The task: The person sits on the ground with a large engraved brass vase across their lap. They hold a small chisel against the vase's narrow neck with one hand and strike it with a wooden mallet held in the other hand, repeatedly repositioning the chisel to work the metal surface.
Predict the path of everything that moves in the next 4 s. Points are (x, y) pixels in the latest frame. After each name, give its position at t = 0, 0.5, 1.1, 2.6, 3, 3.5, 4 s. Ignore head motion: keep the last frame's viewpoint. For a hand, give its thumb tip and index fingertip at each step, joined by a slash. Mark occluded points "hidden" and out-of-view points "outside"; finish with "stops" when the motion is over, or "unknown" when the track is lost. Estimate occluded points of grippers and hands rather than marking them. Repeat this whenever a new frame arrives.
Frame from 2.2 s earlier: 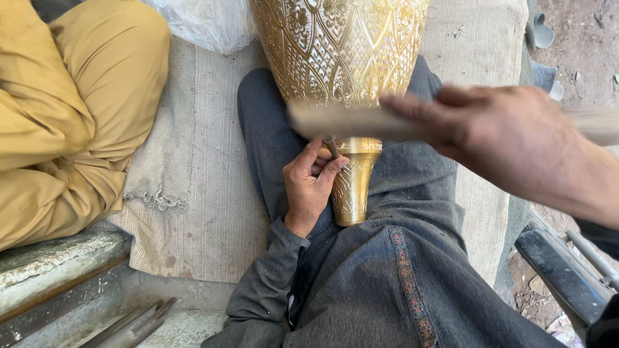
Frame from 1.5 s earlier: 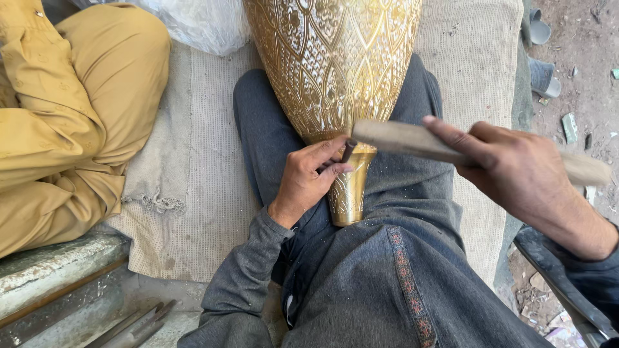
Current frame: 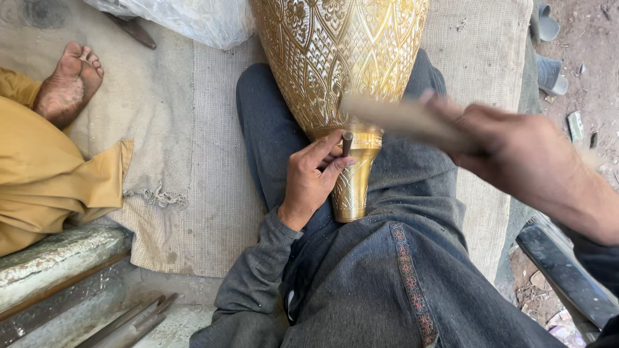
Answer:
small metal chisel: (345, 148) (340, 153) (319, 162) (336, 154) (342, 153) (350, 160) (272, 152)
wooden stick mallet: (469, 137) (480, 131) (403, 110) (478, 127) (454, 105) (475, 159) (463, 187)
left hand: (353, 161)/(346, 129) (348, 160)/(338, 133) (336, 165)/(315, 150) (347, 163)/(333, 138) (351, 165)/(341, 135) (355, 170)/(353, 141) (277, 148)/(263, 131)
right hand: (438, 159)/(424, 100) (445, 149)/(421, 103) (391, 126)/(331, 103) (430, 160)/(408, 102) (426, 154)/(424, 95) (442, 171)/(446, 116) (445, 178)/(463, 160)

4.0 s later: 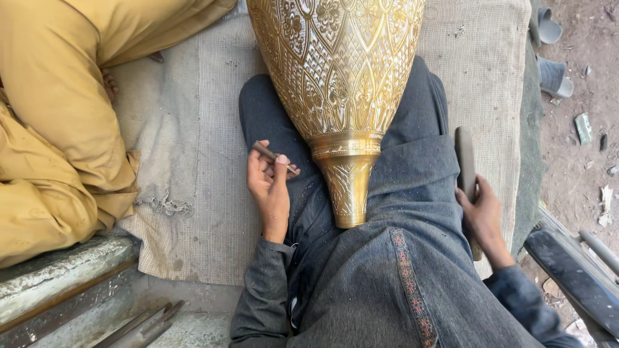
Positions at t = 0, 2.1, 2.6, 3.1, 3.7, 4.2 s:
engraved brass vase: (338, 72) (357, 63) (345, 61) stops
small metal chisel: (276, 159) (271, 52) (250, 135) (269, 146) (350, 151) (332, 134)
wooden stick mallet: (469, 191) hidden (457, 178) (465, 162) (439, 177) (420, 179)
left hand: (281, 156)/(267, 139) (254, 16)/(277, 18) (251, 117)/(243, 114) (278, 146)/(272, 139) (354, 162)/(354, 135) (341, 144)/(338, 115)

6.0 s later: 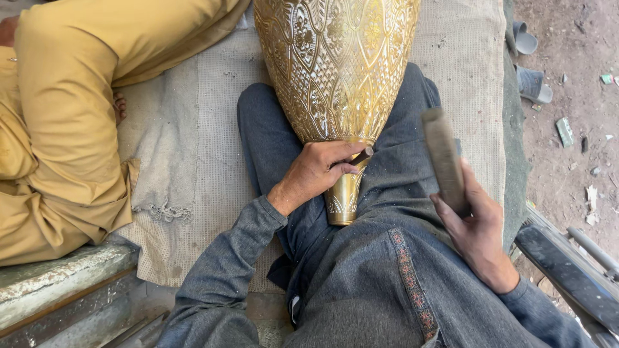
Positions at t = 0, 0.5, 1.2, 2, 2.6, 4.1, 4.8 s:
small metal chisel: (359, 159) (355, 163) (353, 164) (349, 166) (344, 170) (332, 173) (321, 175)
wooden stick mallet: (452, 184) (445, 190) (442, 178) (448, 172) (450, 165) (429, 149) (383, 125)
left hand: (357, 170)/(367, 144) (353, 173)/(361, 150) (353, 176)/(359, 151) (350, 177)/(355, 152) (348, 180)/(350, 154) (341, 183)/(338, 163) (333, 181)/(325, 164)
right hand: (434, 202)/(453, 161) (433, 205)/(452, 160) (429, 198)/(447, 146) (431, 195)/(432, 148) (430, 181)/(433, 131) (415, 167)/(394, 122) (384, 151)/(342, 113)

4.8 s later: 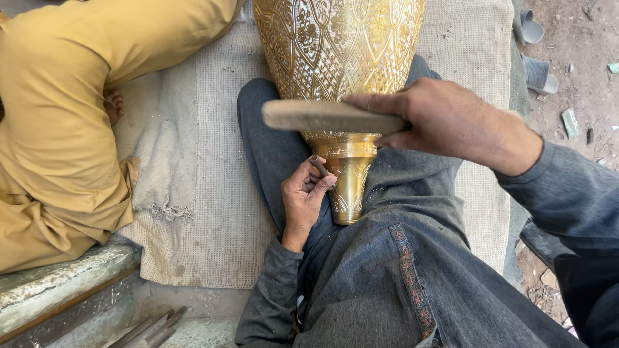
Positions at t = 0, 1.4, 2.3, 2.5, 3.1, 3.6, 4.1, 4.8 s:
wooden stick mallet: (387, 120) (400, 150) (385, 154) (394, 158) (420, 166) (428, 169) (437, 172) (436, 170)
left hand: (335, 177)/(327, 160) (320, 168)/(302, 152) (324, 167)/(314, 159) (323, 170)/(311, 158) (327, 172)/(315, 158) (331, 171)/(319, 160) (331, 173)/(317, 154) (334, 176)/(322, 159)
right hand: (388, 147)/(345, 108) (385, 161)/(351, 134) (386, 170)/(347, 145) (391, 172)/(350, 146) (386, 177)/(358, 142) (397, 179)/(365, 149) (405, 181)/(376, 144) (408, 182)/(393, 136)

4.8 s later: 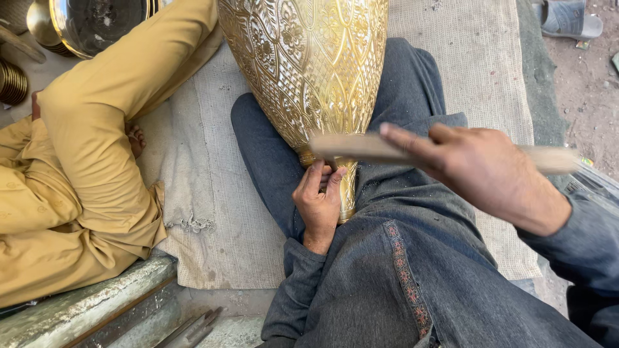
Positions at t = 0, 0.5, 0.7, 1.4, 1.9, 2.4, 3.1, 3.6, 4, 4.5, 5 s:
small metal chisel: (334, 167) (337, 167) (339, 167) (343, 168) (346, 168) (351, 170) (310, 169) (329, 170) stops
wooden stick mallet: (445, 153) (450, 157) (431, 147) (437, 154) (441, 155) (450, 157) (445, 159) (414, 124) (425, 142) (390, 131) (369, 141)
left hand: (346, 171)/(331, 156) (350, 173)/(331, 149) (351, 172)/(334, 151) (353, 174)/(340, 154) (355, 175)/(344, 154) (360, 178)/(348, 154) (323, 168)/(305, 155) (340, 171)/(321, 157) stops
right hand: (418, 168)/(394, 124) (423, 171)/(402, 124) (426, 176)/(405, 129) (430, 177)/(411, 128) (432, 179)/(414, 130) (440, 185)/(428, 128) (423, 185)/(434, 158) (416, 155)/(404, 104) (401, 156)/(363, 129) (401, 158)/(371, 119) (385, 167)/(357, 134)

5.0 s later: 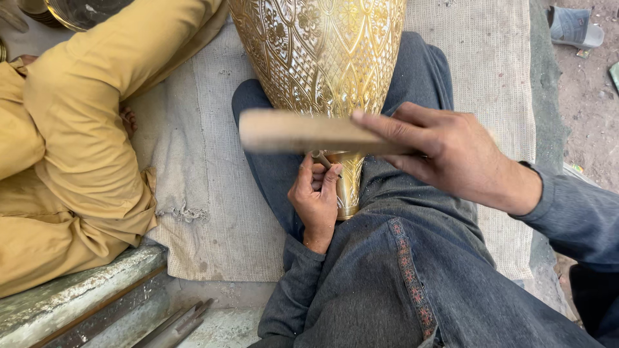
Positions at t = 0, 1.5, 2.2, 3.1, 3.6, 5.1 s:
small metal chisel: (327, 164) (339, 167) (345, 165) (353, 168) (327, 153) (367, 158)
wooden stick mallet: (372, 136) (405, 142) (413, 147) (446, 167) (448, 157) (481, 149)
left hand: (339, 166)/(322, 150) (351, 173)/(334, 152) (355, 174)/(341, 151) (362, 177)/(352, 151) (340, 161)/(329, 137) (369, 169)/(371, 141)
right hand: (387, 164)/(361, 129) (412, 170)/(397, 125) (418, 179)/(403, 133) (431, 188)/(415, 141) (440, 178)/(450, 123) (460, 187)/(471, 132)

